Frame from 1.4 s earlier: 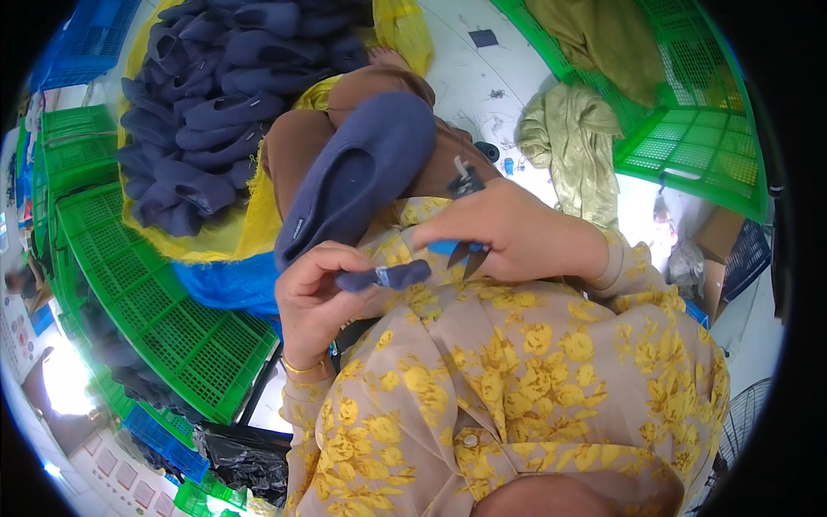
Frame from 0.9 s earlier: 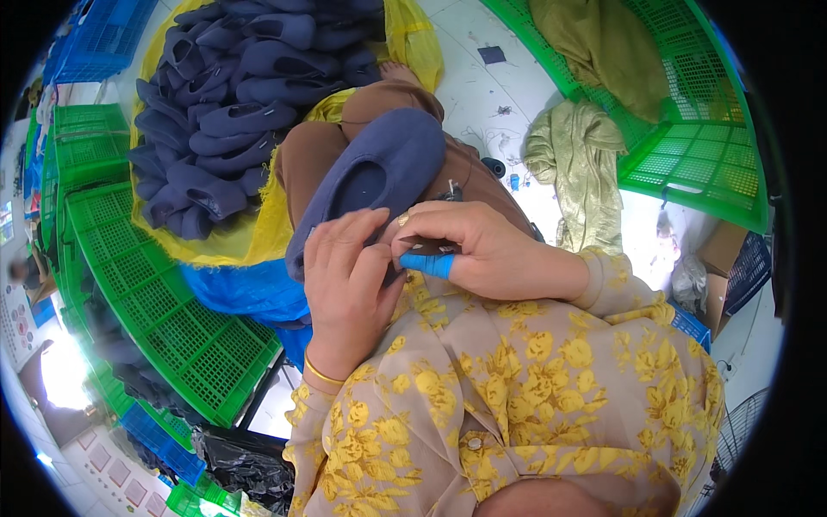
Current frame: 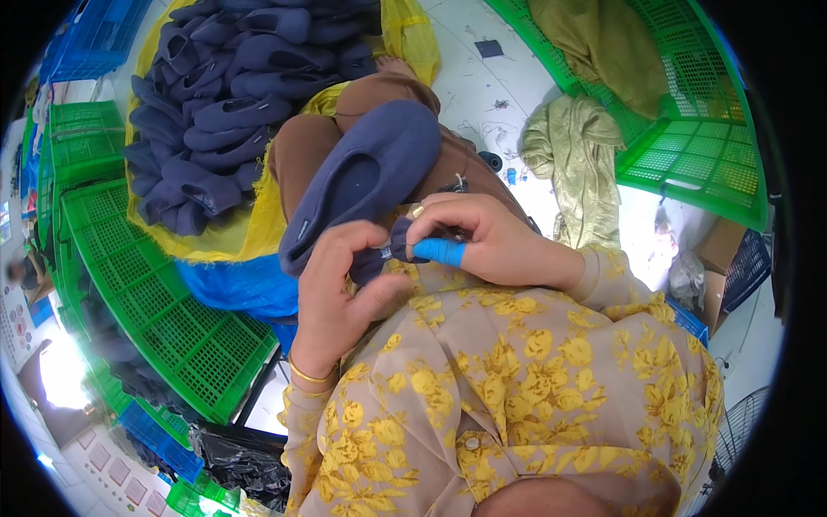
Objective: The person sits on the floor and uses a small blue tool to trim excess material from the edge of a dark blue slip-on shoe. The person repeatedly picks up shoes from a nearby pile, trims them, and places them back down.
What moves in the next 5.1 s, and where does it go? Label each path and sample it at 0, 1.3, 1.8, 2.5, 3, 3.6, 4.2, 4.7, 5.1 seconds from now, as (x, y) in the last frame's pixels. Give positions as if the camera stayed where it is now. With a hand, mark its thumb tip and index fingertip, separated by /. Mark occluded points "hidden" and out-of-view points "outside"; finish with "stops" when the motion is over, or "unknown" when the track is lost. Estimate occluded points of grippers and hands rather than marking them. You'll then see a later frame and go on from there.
small dark blue fabric bow: (385, 253) (393, 285) (398, 287) (404, 295) (403, 293) (391, 273) (338, 241) (340, 209) (348, 205)
black thread snips: (455, 207) (455, 230) (445, 224) (456, 245) (441, 246) (441, 210) (421, 224) (444, 213) (460, 205)
left hand: (401, 277)/(378, 241) (373, 288)/(376, 272) (380, 289)/(386, 274) (391, 297)/(395, 285) (391, 293)/(394, 281) (382, 273)/(380, 265) (362, 234)/(361, 220) (329, 211)/(331, 212) (335, 206)/(336, 207)
right hand: (425, 254)/(412, 248) (464, 279)/(414, 271) (457, 272)/(413, 276) (460, 279)/(418, 279) (444, 281)/(408, 285) (425, 246)/(400, 232) (384, 269)/(363, 275) unknown

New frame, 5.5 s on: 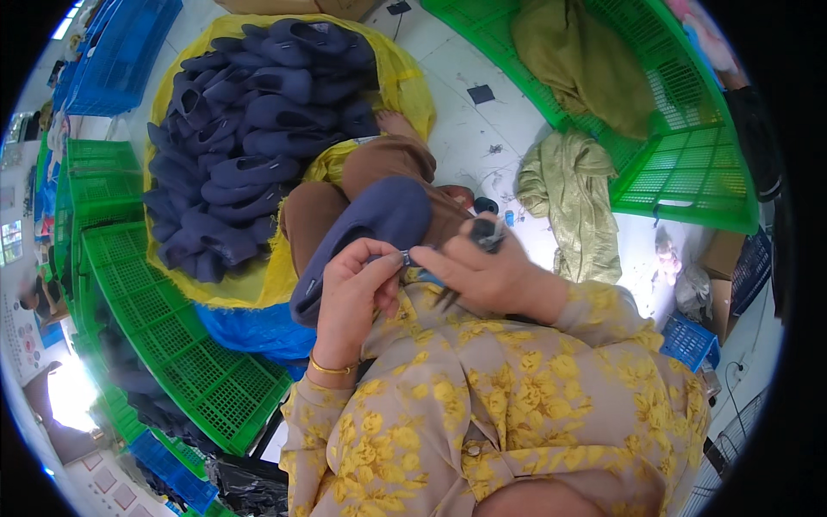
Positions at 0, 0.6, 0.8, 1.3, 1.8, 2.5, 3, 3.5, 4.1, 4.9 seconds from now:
small dark blue fabric bow: (406, 260) (391, 238) (392, 240) (391, 241) (391, 248) (386, 254) (379, 251) (379, 255) (385, 251) (389, 256)
black thread snips: (473, 252) (434, 229) (432, 229) (426, 233) (441, 233) (444, 236) (435, 234) (442, 235) (435, 233) hidden
left hand: (391, 254)/(394, 257) (372, 251)/(380, 247) (371, 252)/(379, 248) (382, 237)/(382, 248) (380, 246)/(382, 255) (377, 254)/(379, 249) (374, 253)/(381, 246) (375, 255)/(383, 243) (382, 258)/(389, 245) (386, 257)/(393, 246)
right hand: (460, 265)/(429, 249) (406, 238)/(401, 232) (407, 237)/(404, 234) (403, 240)/(404, 235) (414, 241)/(412, 235) (417, 262)/(405, 253) (407, 259)/(396, 244) (414, 265)/(407, 249) (402, 250)/(397, 230) unknown

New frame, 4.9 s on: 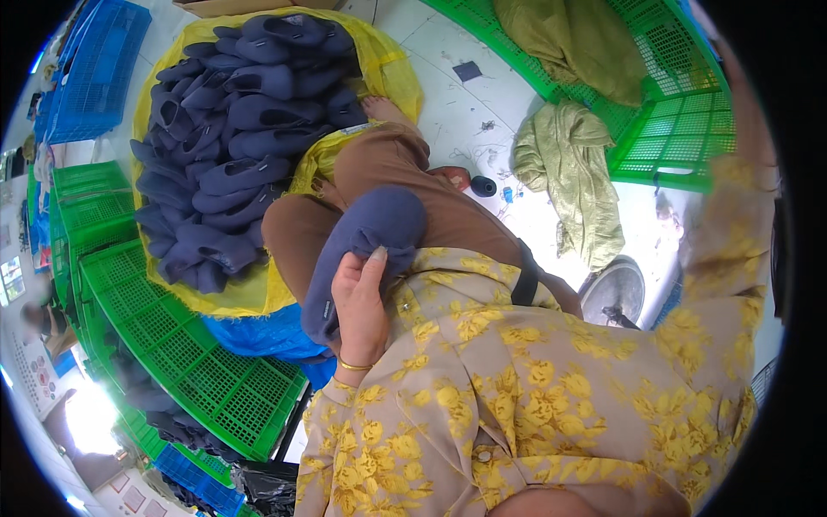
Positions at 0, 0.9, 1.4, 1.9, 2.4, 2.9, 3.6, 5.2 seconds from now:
dark blue slip-on shoe: (355, 243) (359, 252) (358, 252) (354, 254) (349, 256) (350, 255) (343, 259) (308, 262)
small dark blue fabric bow: (381, 251) (392, 258) (393, 261) (395, 248) (403, 255) (408, 253) (392, 253) hidden
black thread snips: hidden (441, 240) (438, 230) (439, 234) (436, 218) (432, 207) (408, 227) hidden
left hand: (378, 253)/(383, 240) (388, 265)/(397, 247) (390, 263)/(397, 257) (400, 260)/(393, 266) (397, 265)/(394, 264) (393, 257)/(394, 262) (389, 254)/(391, 251) (347, 316)/(334, 305)

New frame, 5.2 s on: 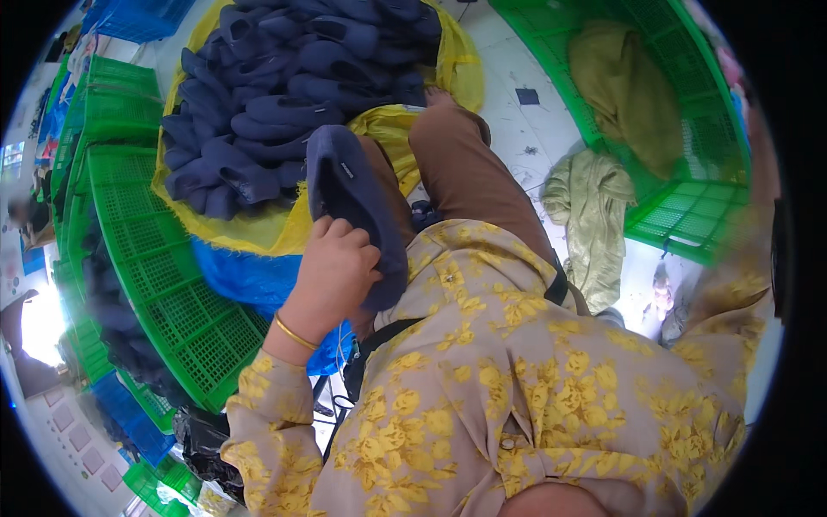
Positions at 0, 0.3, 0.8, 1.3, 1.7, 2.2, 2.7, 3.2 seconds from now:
dark blue slip-on shoe: (355, 207) (361, 216) (367, 214) (370, 212) (374, 211) stops
small dark blue fabric bow: hidden (371, 276) (383, 286) stops
black thread snips: hidden (475, 183) (441, 226) (429, 252) stops
left hand: (375, 277)/(367, 260) (376, 287)/(361, 270) (378, 294)/(370, 282) (375, 299)/(370, 286) (375, 297)/(371, 283) (377, 294)/(371, 281) stops
right hand: (705, 74)/(702, 56) (446, 214)/(438, 204) (421, 249)/(412, 239) (444, 278)/(405, 274) (435, 277)/(398, 277) stops

